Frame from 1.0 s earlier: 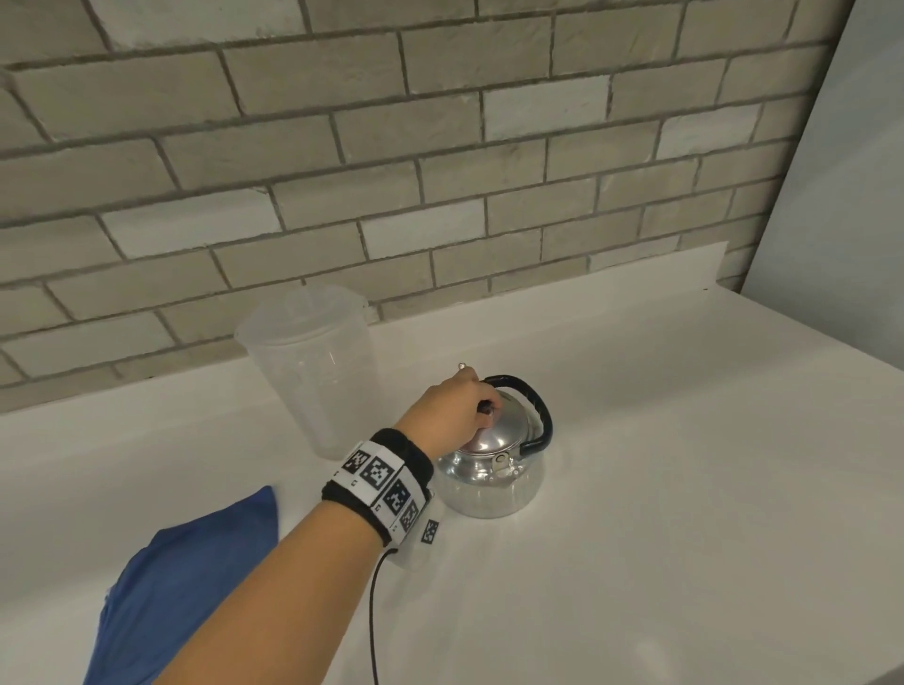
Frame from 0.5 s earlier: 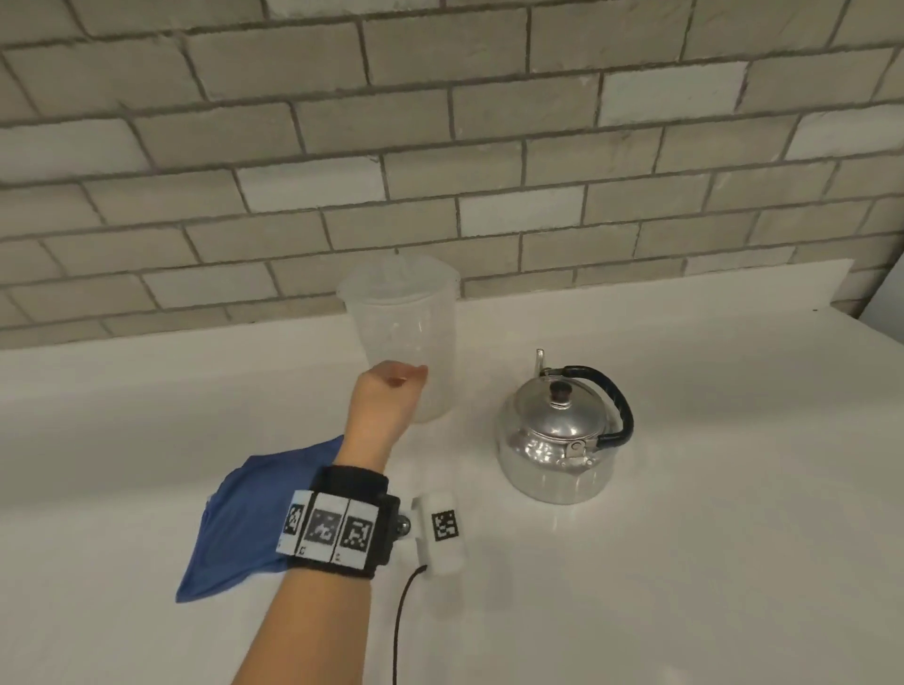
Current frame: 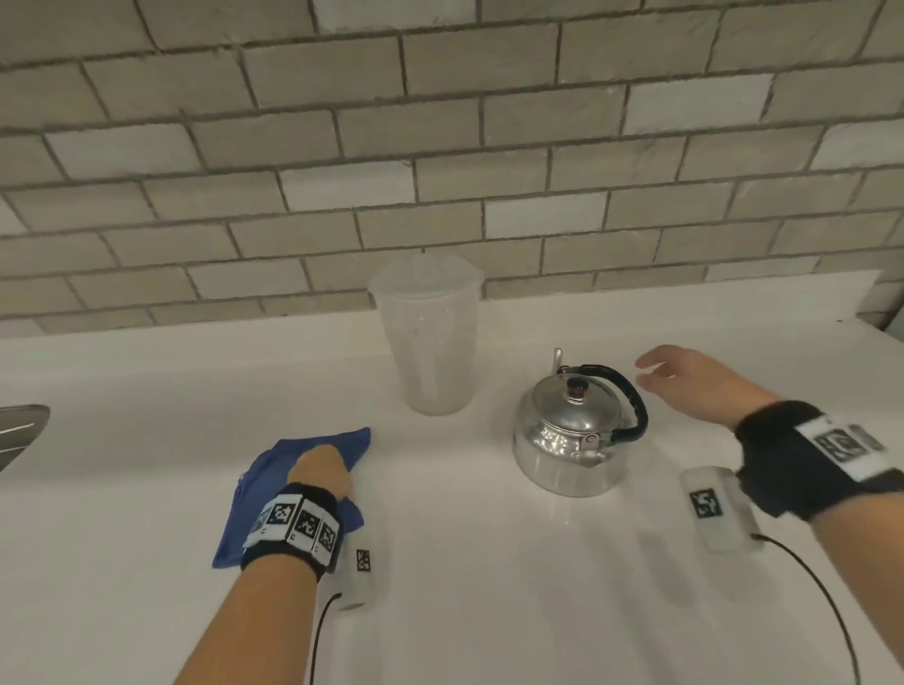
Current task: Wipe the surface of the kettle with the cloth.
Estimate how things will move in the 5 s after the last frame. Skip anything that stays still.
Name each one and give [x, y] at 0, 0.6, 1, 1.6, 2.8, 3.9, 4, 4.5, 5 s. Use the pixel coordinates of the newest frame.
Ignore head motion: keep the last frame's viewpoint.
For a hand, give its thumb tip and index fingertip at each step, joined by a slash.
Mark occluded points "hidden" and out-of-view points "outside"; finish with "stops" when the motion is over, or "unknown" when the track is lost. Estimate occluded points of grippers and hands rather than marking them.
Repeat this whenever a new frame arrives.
silver kettle with black handle: [571, 438] [574, 438] [585, 439] [560, 431] [551, 469] [537, 443] [539, 444] [528, 441] [535, 450]
blue cloth: [287, 487] [491, 393] [514, 430] [506, 453] [482, 483] [535, 514] [531, 514] [463, 513] [458, 469]
silver kettle lid with black knob: [575, 401] [574, 400] [580, 403] [552, 395] [547, 429] [531, 412] stops
left hand: [386, 473]/[330, 506] [481, 360]/[483, 360] [568, 424]/[553, 393] [514, 402]/[500, 385] [492, 435]/[500, 419] [523, 462]/[489, 438] [509, 456]/[484, 431] [423, 459]/[436, 451] [490, 434]/[460, 408]
right hand: [632, 375]/[629, 364] [592, 352]/[593, 346] [598, 349]/[585, 331] [581, 369]/[560, 371] [521, 359]/[562, 382] [558, 395]/[533, 380] [548, 402]/[537, 380] [514, 380]/[534, 347] [491, 378]/[529, 367]

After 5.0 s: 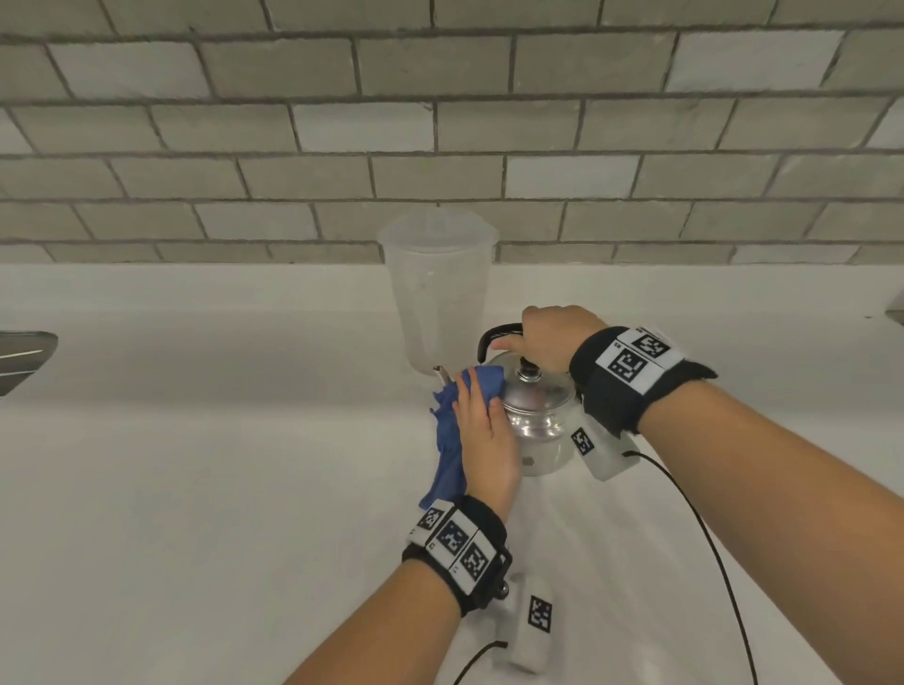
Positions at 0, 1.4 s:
blue cloth: [455, 431] [361, 427]
left hand: [490, 397]/[461, 369] [270, 390]/[260, 349]
right hand: [496, 341]/[536, 334] [521, 330]/[532, 337]

